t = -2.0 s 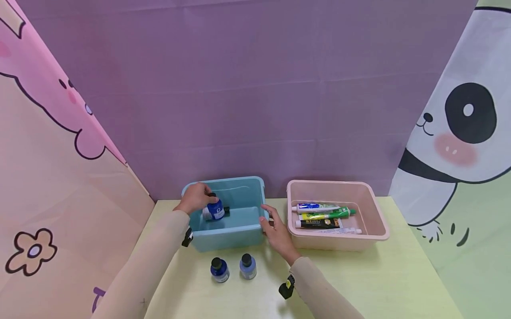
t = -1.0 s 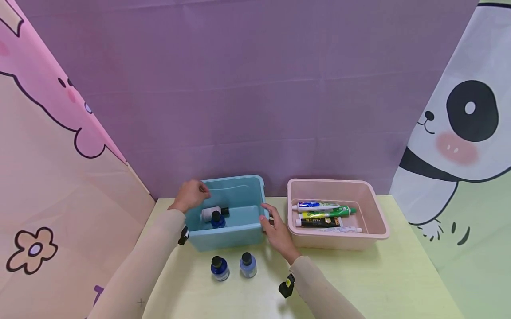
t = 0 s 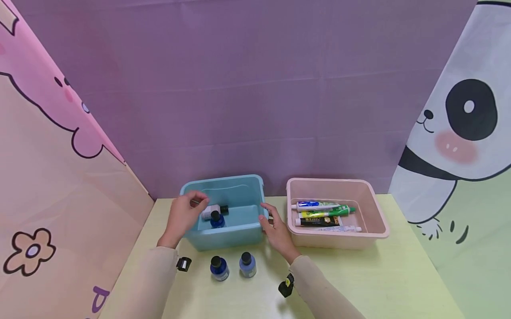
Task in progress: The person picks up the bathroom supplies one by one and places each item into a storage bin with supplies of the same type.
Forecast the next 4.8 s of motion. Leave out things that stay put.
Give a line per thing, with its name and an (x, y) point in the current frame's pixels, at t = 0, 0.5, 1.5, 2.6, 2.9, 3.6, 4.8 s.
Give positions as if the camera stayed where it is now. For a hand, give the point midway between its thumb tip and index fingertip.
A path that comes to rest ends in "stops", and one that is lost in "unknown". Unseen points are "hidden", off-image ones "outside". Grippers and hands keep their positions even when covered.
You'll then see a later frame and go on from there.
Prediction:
left hand: (203, 199) (202, 213) (214, 246) (218, 258) (218, 258) (217, 256) (216, 253)

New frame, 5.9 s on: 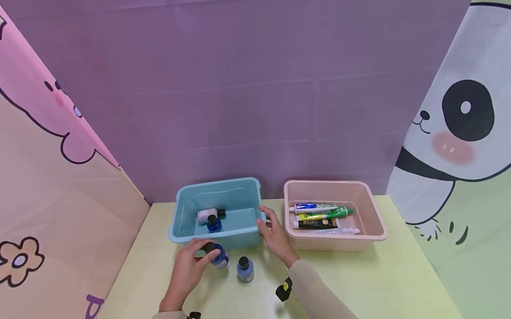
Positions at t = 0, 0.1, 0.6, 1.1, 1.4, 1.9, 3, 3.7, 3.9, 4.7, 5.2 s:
dark blue bottle with black cap: (216, 255) (216, 255) (215, 249) (213, 242) (212, 239) (212, 231) (217, 207) (219, 206) (219, 206) (222, 203) (222, 202)
left hand: (212, 244) (212, 244) (210, 238) (208, 230) (207, 227) (207, 218) (213, 195) (214, 193) (215, 194) (219, 191) (220, 191)

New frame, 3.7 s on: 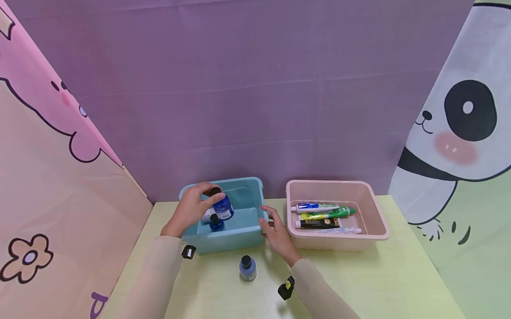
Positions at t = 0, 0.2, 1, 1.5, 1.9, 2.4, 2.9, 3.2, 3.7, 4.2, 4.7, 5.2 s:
dark blue bottle with black cap: (222, 205) (222, 205) (225, 202) (225, 201) (226, 200) (227, 201) (229, 201) (230, 204) (232, 206) (232, 208) (232, 224) (232, 224)
left hand: (218, 193) (218, 193) (222, 190) (223, 190) (225, 190) (228, 191) (228, 194) (229, 196) (229, 198) (228, 200) (226, 197) (223, 197)

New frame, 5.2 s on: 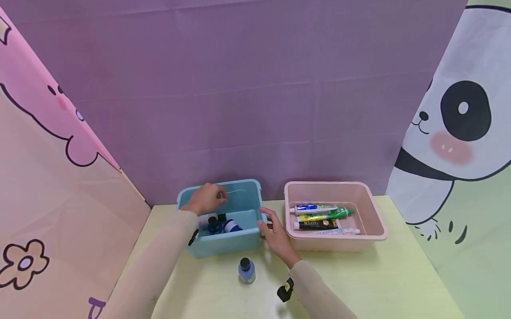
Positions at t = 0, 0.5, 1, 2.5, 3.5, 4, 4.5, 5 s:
left hand: (221, 199) (218, 197) (219, 206) (236, 251) (242, 258) stops

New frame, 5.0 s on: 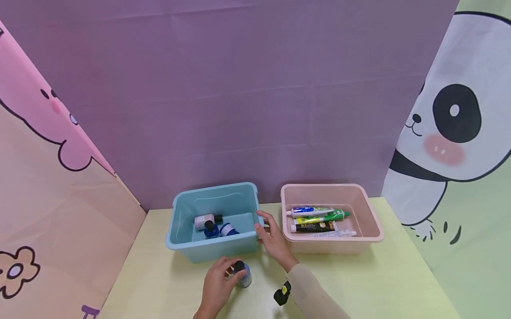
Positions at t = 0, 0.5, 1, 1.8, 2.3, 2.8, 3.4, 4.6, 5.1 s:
light blue bottle with black cap: (243, 274) (240, 270) (235, 264) (227, 258) (225, 254) (222, 252) (215, 246) (201, 234) (199, 232)
left hand: (238, 262) (234, 259) (228, 253) (221, 246) (217, 242) (214, 239) (207, 234) (190, 222) (187, 220)

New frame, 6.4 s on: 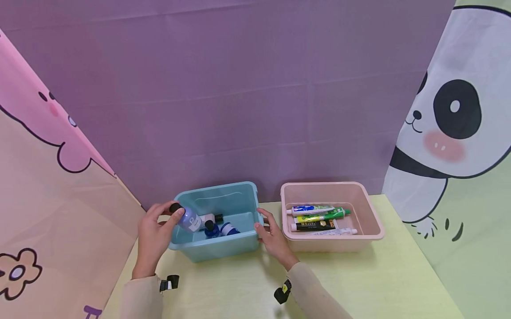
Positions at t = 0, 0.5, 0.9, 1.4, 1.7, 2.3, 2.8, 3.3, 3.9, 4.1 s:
light blue bottle with black cap: (187, 218) (187, 214) (189, 212) (191, 212) (193, 215) (196, 218) (195, 218) (194, 220) (194, 223) (195, 225)
left hand: (176, 205) (177, 201) (181, 200) (184, 200) (187, 204) (192, 207) (191, 209) (188, 212) (189, 214) (189, 216)

